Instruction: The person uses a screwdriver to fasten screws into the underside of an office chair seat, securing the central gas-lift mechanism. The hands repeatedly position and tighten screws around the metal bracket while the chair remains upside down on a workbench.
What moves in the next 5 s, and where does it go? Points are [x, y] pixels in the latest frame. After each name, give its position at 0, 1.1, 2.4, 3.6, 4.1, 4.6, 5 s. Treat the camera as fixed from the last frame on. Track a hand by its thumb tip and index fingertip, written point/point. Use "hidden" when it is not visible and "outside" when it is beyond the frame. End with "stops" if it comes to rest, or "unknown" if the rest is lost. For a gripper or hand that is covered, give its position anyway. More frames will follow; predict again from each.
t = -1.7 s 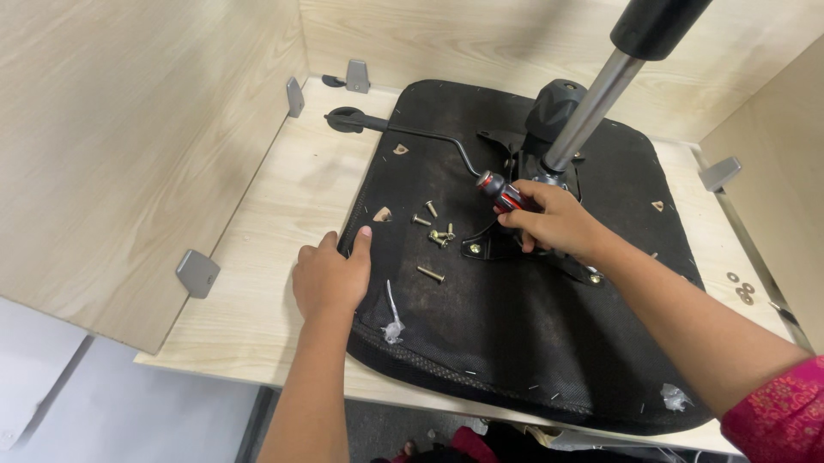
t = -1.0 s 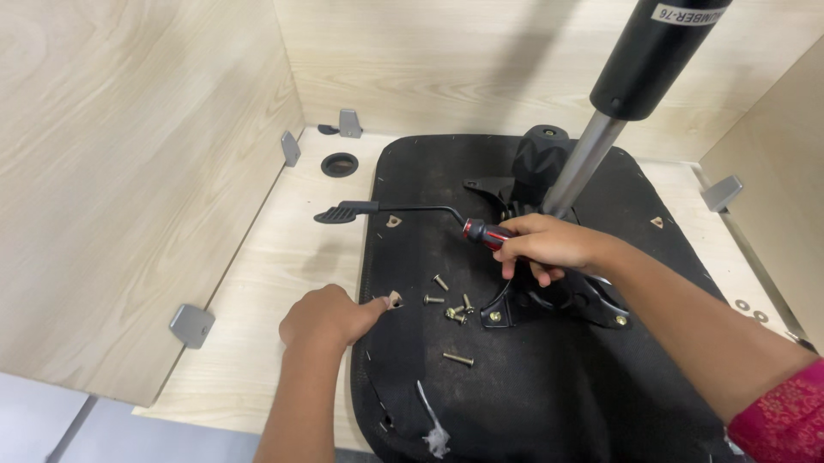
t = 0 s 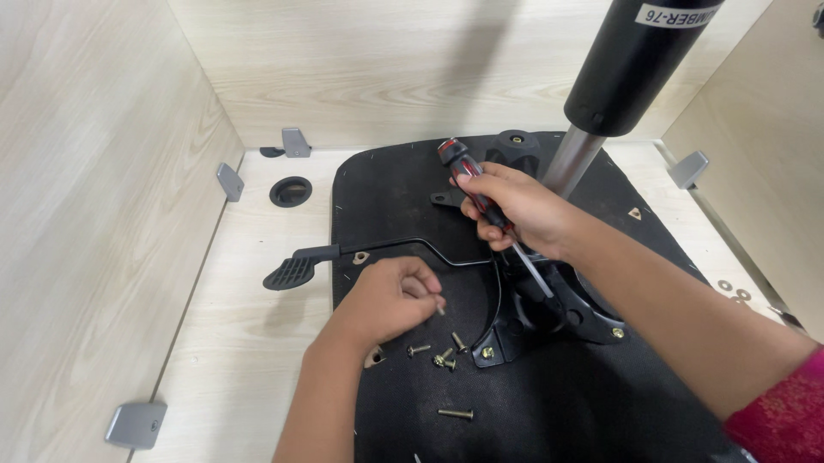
red and black screwdriver: [497, 219] [448, 135] [448, 123] [443, 125] [440, 126] [426, 125] [427, 124]
short metal screw: [440, 307] [412, 188] stops
left hand: [438, 303]/[437, 296] [409, 192]/[417, 182] [412, 193]/[419, 185] [415, 192]/[419, 183] [414, 194]/[419, 188] [413, 191]/[421, 182] [407, 195]/[420, 178]
right hand: [460, 175]/[465, 189] [432, 103]/[452, 73] [442, 101]/[478, 60] [439, 110]/[472, 64] [434, 118]/[467, 55] [391, 135]/[437, 70] [388, 135]/[433, 99]

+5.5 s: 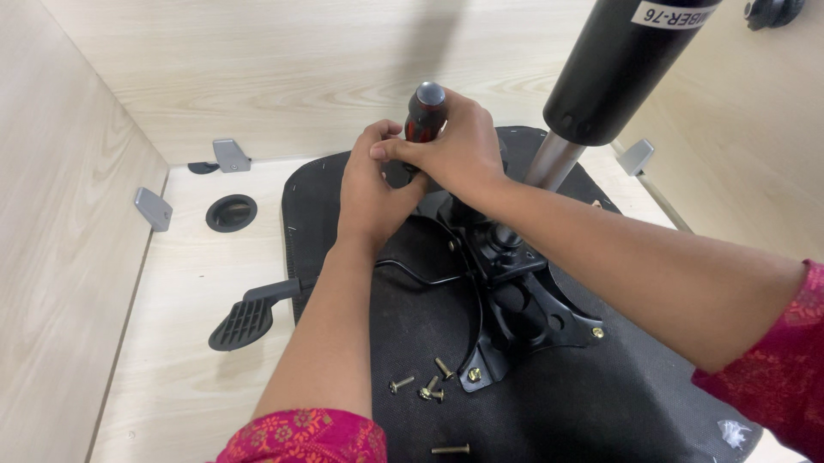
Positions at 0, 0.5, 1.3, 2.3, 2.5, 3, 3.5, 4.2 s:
red and black screwdriver: [416, 148] [409, 140] [403, 135] [406, 138] [397, 139] [398, 138] [401, 139] [404, 134]
left hand: [427, 176]/[397, 129] [426, 154]/[404, 149] [424, 136]/[394, 116] [412, 139]/[389, 136] [405, 139]/[382, 133] [403, 144]/[385, 126] [411, 151]/[395, 134] [415, 144]/[397, 125]
right hand: [373, 157]/[418, 132] [399, 118]/[416, 62] [378, 105]/[416, 73] [390, 131]/[396, 79] [383, 136]/[394, 98] [373, 144]/[410, 110] [384, 141]/[400, 105] [385, 128]/[404, 94]

